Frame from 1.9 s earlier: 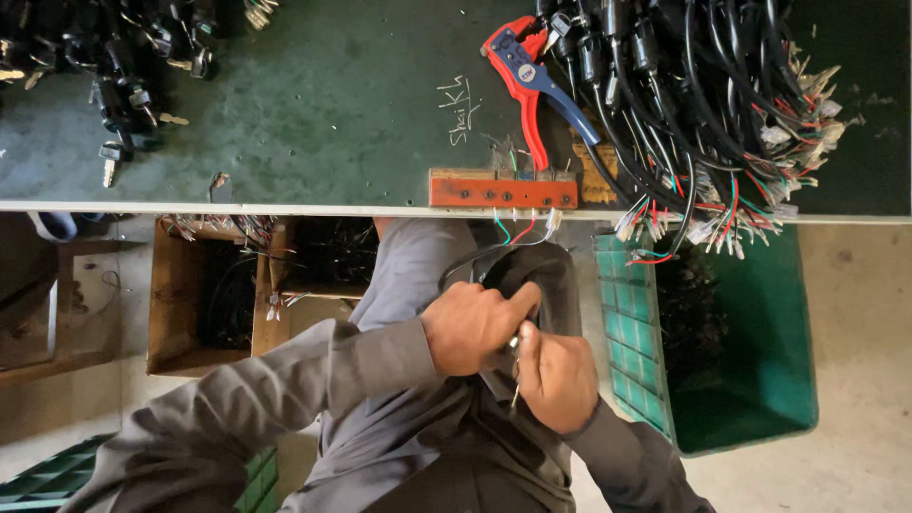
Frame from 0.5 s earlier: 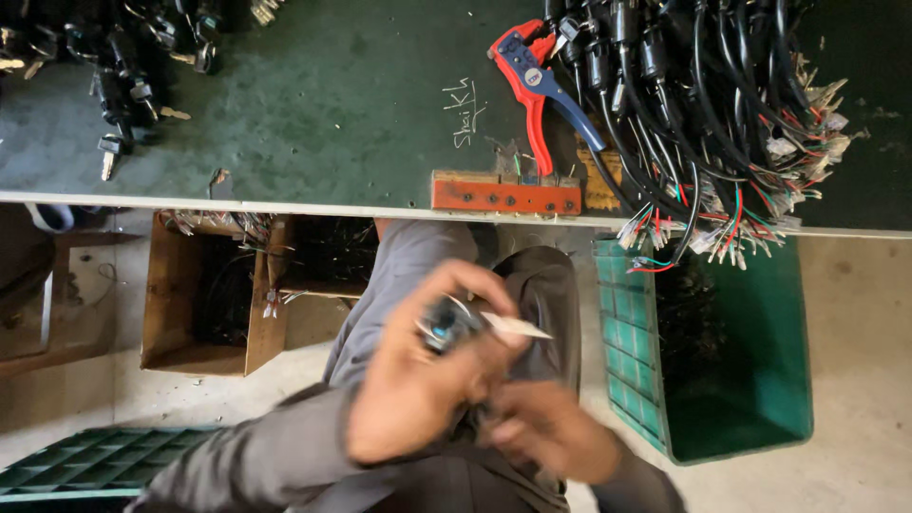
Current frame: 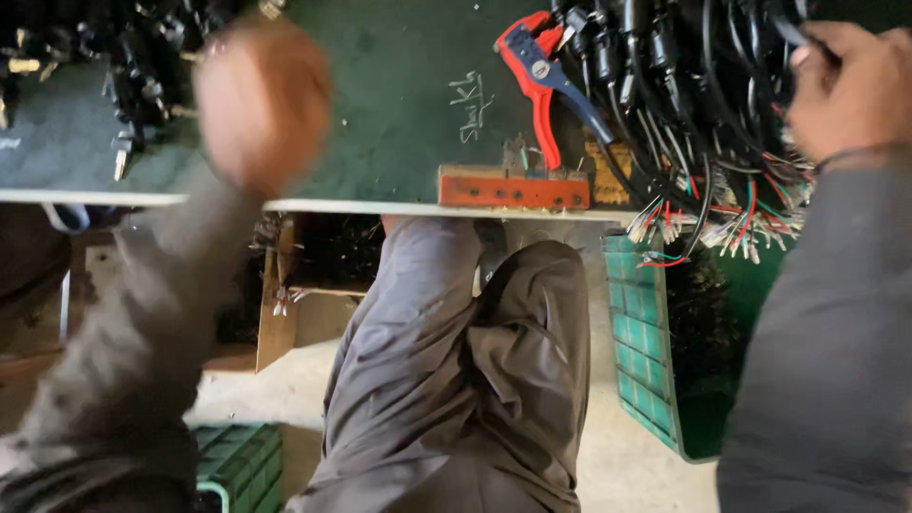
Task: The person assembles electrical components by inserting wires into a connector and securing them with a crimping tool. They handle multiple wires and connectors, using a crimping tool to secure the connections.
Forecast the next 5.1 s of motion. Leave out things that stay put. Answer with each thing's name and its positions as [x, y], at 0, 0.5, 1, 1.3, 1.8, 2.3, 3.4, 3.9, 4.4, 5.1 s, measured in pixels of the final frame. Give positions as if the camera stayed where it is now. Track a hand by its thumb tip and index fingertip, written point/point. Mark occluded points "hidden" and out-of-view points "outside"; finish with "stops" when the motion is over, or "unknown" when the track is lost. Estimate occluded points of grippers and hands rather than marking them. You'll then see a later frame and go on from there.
black ignition switch with wire harness: hidden hidden [517, 367] [512, 315] [510, 323] [503, 320] [502, 285] [503, 280] stops
black-headed keys on a ring: hidden hidden [441, 357] [484, 291] [480, 298] [470, 301] [464, 249] [470, 243] stops
left hand: [290, 72]/[306, 72] [347, 36]/outside [478, 383]/[481, 339] [522, 304]/[519, 280] [526, 309]/[527, 295] [518, 303]/[516, 301] [501, 243]/[503, 244] [499, 234]/[500, 235] [497, 221]/[501, 222] [500, 232]/[508, 238]

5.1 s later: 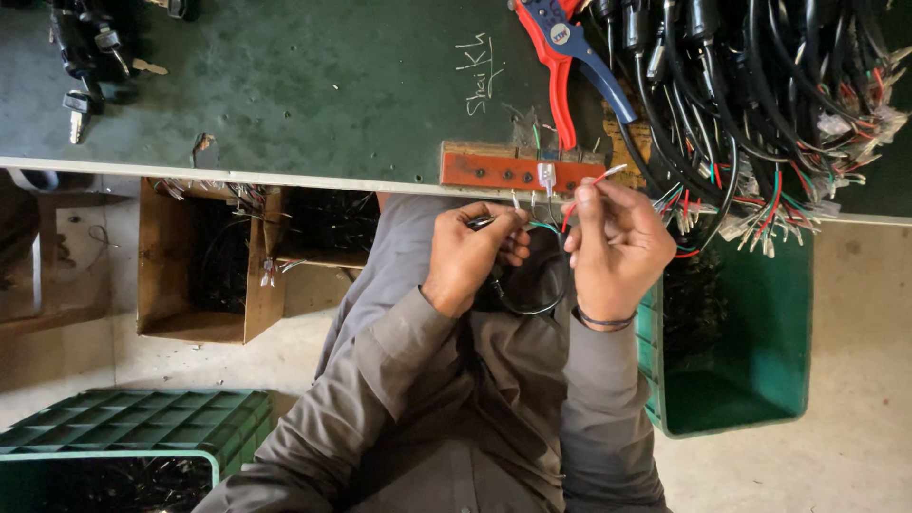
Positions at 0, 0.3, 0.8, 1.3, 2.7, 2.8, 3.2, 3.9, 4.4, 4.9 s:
black ignition switch with wire harness: [523, 268] [524, 266] [514, 265] [515, 263] [514, 257] [515, 257] [510, 252] [517, 304] [519, 296] [503, 295]
black-headed keys on a ring: [477, 222] [474, 220] [477, 218] [479, 218] hidden hidden [486, 233] [562, 318] [579, 317] [762, 330]
left hand: [515, 214]/[522, 220] [510, 204]/[517, 209] [514, 203]/[519, 209] [521, 207]/[519, 207] [519, 201]/[515, 204] [520, 199]/[514, 201] [520, 254]/[510, 214] [536, 344]/[549, 304] [546, 336]/[547, 298] [519, 327]/[541, 292]
right hand: [582, 192]/[589, 185] [580, 192]/[583, 193] [547, 218]/[557, 226] [556, 203]/[563, 205] [541, 217]/[525, 220] [535, 214]/[519, 218] [534, 209]/[524, 212] [561, 337]/[561, 318] [563, 323]/[567, 294] [730, 337]/[707, 334]

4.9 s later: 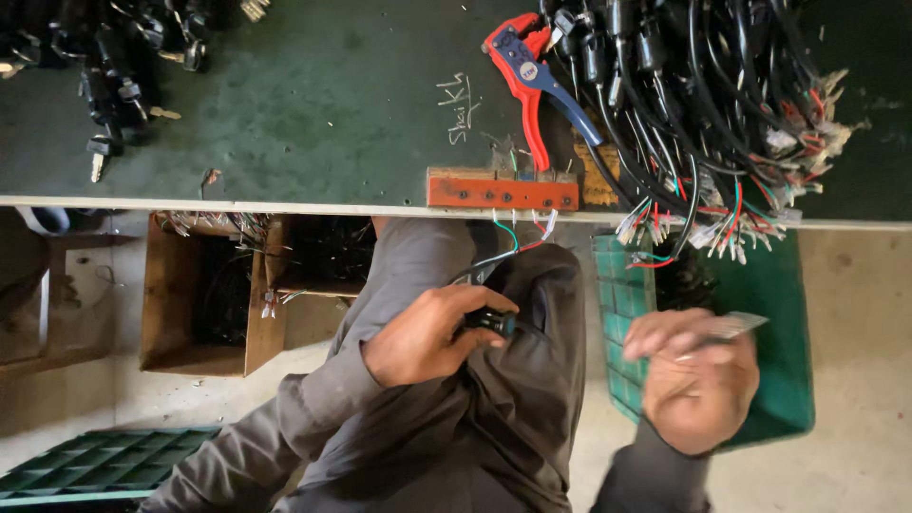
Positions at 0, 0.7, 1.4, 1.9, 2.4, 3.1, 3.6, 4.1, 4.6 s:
black ignition switch with wire harness: [480, 311] [487, 335] [503, 340] [506, 360] [505, 362] [500, 358] [505, 364] stops
black-headed keys on a ring: [720, 332] [535, 368] [543, 357] [544, 379] [543, 379] [540, 373] [540, 383] stops
left hand: [497, 341]/[516, 306] [487, 366]/[519, 336] [515, 378]/[532, 334] [515, 399]/[538, 356] stops
right hand: [691, 340]/[672, 339] [524, 368]/[534, 369] [557, 278]/[545, 270] [535, 224]/[540, 228] [533, 226]/[539, 224] [550, 225]/[546, 223] [557, 214]/[555, 219] [532, 229]/[532, 231] [534, 228]/[531, 228]

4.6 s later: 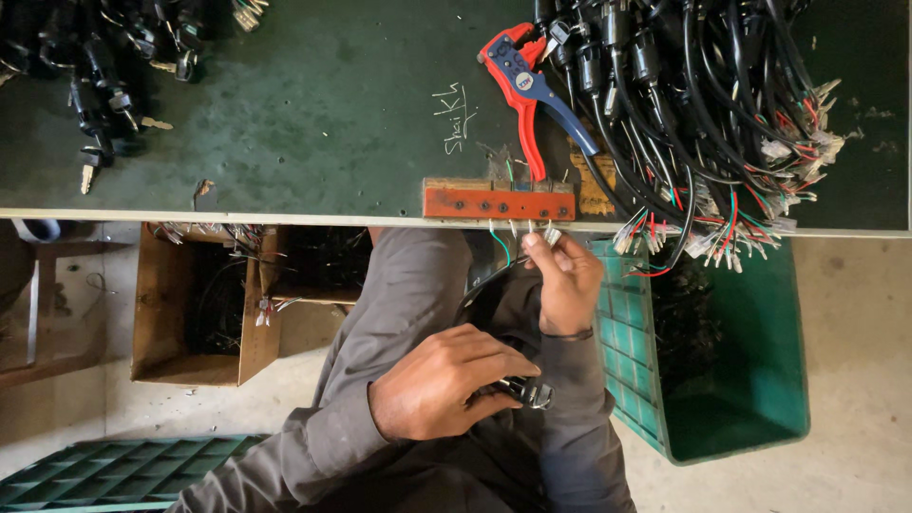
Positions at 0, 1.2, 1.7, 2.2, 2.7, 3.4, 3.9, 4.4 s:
black ignition switch with wire harness: [503, 378] [497, 366] [497, 366] [516, 388] [479, 369] [517, 335] [530, 326] [531, 324]
black-headed keys on a ring: [537, 396] [534, 378] [529, 382] [565, 402] hidden hidden hidden hidden
left hand: [508, 412]/[535, 372] [507, 393]/[526, 358] [503, 388]/[527, 355] [516, 394]/[518, 339] [448, 343]/[483, 347] [533, 334]/[546, 316] [534, 318]/[546, 308] [536, 313]/[548, 298]
right hand: [531, 237]/[528, 237] [547, 390]/[550, 396] [535, 384]/[544, 378] [563, 408]/[556, 401] [544, 459]/[541, 430] [579, 358]/[585, 327] [581, 343]/[598, 330] [583, 341]/[606, 333]

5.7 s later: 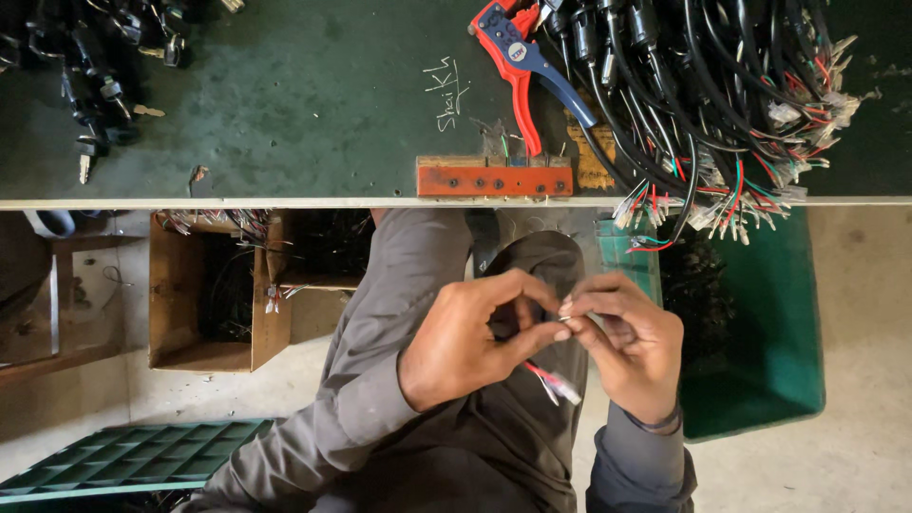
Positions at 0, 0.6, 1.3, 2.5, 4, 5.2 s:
black ignition switch with wire harness: [530, 349] [520, 339] [532, 318] [513, 336] [495, 388] [484, 416]
left hand: [557, 333]/[544, 309] [546, 302]/[539, 290] [550, 294]/[543, 283] [531, 329]/[528, 319] [530, 351]/[479, 376] [514, 385]/[460, 411]
right hand: [578, 317]/[577, 308] [534, 331]/[543, 306] [539, 318]/[544, 298] [556, 319]/[558, 305] [531, 399]/[533, 404] [514, 437]/[521, 437]

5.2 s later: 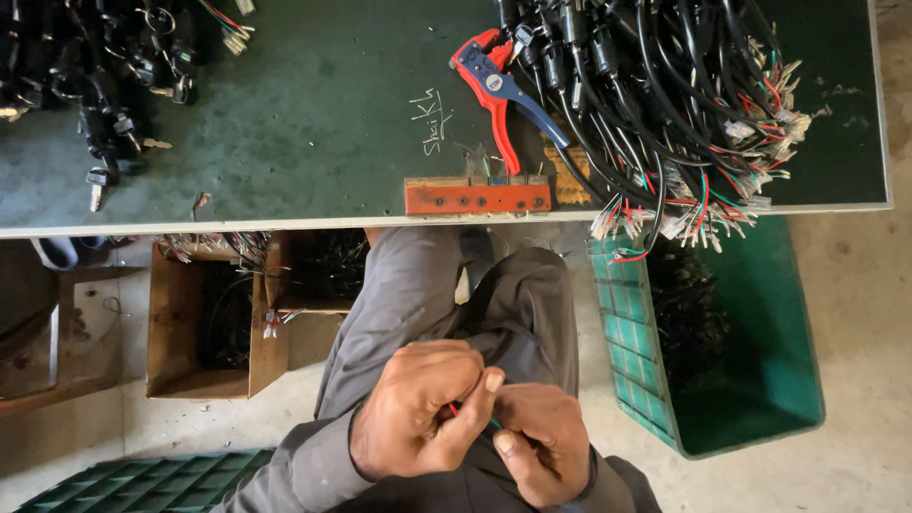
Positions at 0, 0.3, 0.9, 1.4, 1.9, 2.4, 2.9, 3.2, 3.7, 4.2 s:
black ignition switch with wire harness: [470, 413] [466, 413] [460, 414] [405, 397] [458, 361] [444, 308] [420, 302] [444, 298] [479, 331] [454, 277]
red and blue wire stripper: [497, 90] [497, 90] [497, 90] [497, 90] [497, 90] [498, 100] [569, 52] [714, 248] [623, 325] [640, 248]
left hand: [496, 380]/[446, 406] [491, 378]/[441, 408] [496, 386]/[458, 406] [433, 357]/[418, 378] [470, 325]/[450, 336] [462, 285]/[464, 277] [444, 258]/[446, 264] [477, 269]/[472, 275] [516, 307]/[506, 310] [461, 233]/[453, 263]
right hand: [501, 436]/[508, 437] [498, 433]/[513, 433] [487, 421]/[491, 423] [496, 404]/[494, 414] [512, 349]/[505, 337] [531, 150]/[542, 138] [597, 92]/[594, 81] [664, 241]/[646, 208] [551, 292]/[597, 275] [606, 271]/[589, 248]

